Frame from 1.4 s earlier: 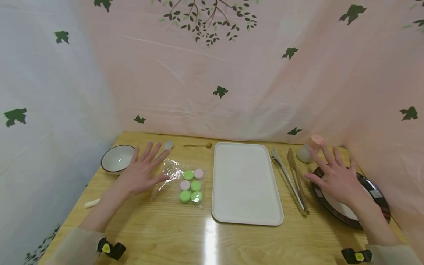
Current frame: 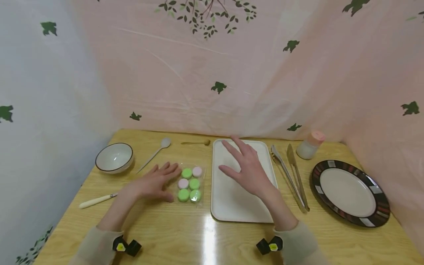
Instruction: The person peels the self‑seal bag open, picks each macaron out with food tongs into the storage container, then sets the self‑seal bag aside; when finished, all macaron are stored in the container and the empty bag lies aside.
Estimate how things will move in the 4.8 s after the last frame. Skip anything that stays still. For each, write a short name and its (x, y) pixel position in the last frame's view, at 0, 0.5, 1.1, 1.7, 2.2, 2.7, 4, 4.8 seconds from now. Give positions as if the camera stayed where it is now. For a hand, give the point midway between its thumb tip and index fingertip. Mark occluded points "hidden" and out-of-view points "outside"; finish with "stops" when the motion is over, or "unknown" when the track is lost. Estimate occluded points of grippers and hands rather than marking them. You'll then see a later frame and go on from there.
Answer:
right hand: (223, 154) (204, 175) (197, 201) (197, 202) (199, 202) (201, 201) (201, 196) (206, 194)

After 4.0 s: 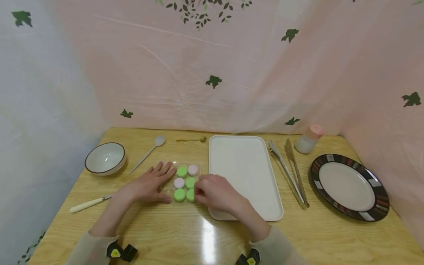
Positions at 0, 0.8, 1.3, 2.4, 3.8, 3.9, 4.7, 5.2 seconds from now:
right hand: (198, 197) (203, 195) (201, 192) (200, 187) (203, 180) (204, 180) (207, 175) (228, 168)

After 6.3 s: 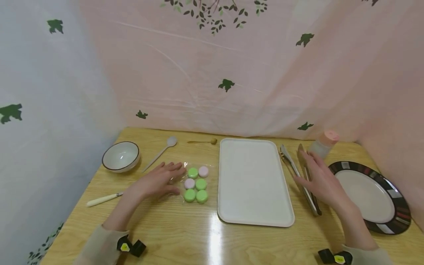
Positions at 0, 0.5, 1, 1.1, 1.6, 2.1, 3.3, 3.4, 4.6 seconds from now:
metal food tongs: (303, 179) (303, 179) (303, 179) (303, 179) (303, 179) (303, 179) (291, 161) (289, 161) (249, 159)
green macaron: (201, 184) (201, 184) (201, 184) (201, 184) (201, 184) (201, 184) (193, 180) stops
left hand: (184, 181) (184, 181) (183, 179) (183, 179) (182, 178) (184, 174) (180, 165) stops
right hand: (297, 163) (299, 167) (300, 169) (300, 170) (301, 171) (302, 171) (295, 164) (294, 164) (251, 162)

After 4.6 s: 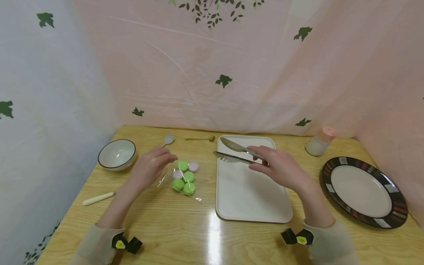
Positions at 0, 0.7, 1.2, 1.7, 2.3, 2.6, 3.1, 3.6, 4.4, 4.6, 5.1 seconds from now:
metal food tongs: (246, 155) (248, 158) (247, 163) (239, 169) (231, 173) (233, 172) (227, 172) (223, 173) (226, 172) (230, 171) (230, 175)
right hand: (249, 158) (250, 161) (248, 166) (239, 172) (230, 176) (232, 176) (228, 177) (223, 178) (224, 177) (231, 177) (230, 180)

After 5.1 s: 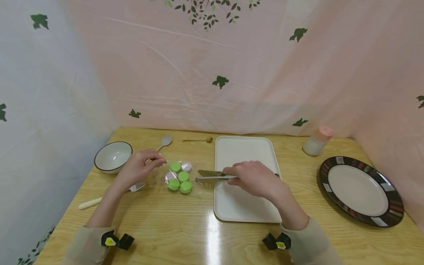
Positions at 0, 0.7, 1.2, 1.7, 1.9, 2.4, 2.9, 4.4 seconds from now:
metal food tongs: (228, 176) (215, 174) (212, 173) (212, 172) (214, 171) (214, 171) (214, 171) (260, 156)
green macaron: (184, 177) (183, 177) (182, 176) (181, 176) (184, 174) (184, 175) (184, 175) (233, 153)
right hand: (227, 181) (214, 178) (212, 178) (211, 177) (213, 175) (213, 176) (214, 176) (261, 159)

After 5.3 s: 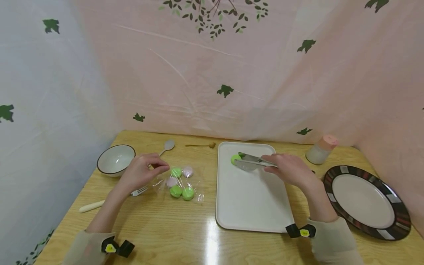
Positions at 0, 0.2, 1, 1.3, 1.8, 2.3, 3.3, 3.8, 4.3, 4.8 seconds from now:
metal food tongs: (264, 163) (264, 163) (250, 168) (237, 175) (224, 179) (219, 172) (213, 168) (215, 172) (217, 175) (255, 168)
pink macaron: (187, 172) (187, 172) (187, 172) (187, 172) (187, 172) (187, 172) (186, 166) (188, 172) (190, 176) (229, 163)
right hand: (264, 165) (264, 165) (251, 171) (238, 179) (225, 184) (217, 176) (212, 172) (215, 176) (217, 179) (256, 172)

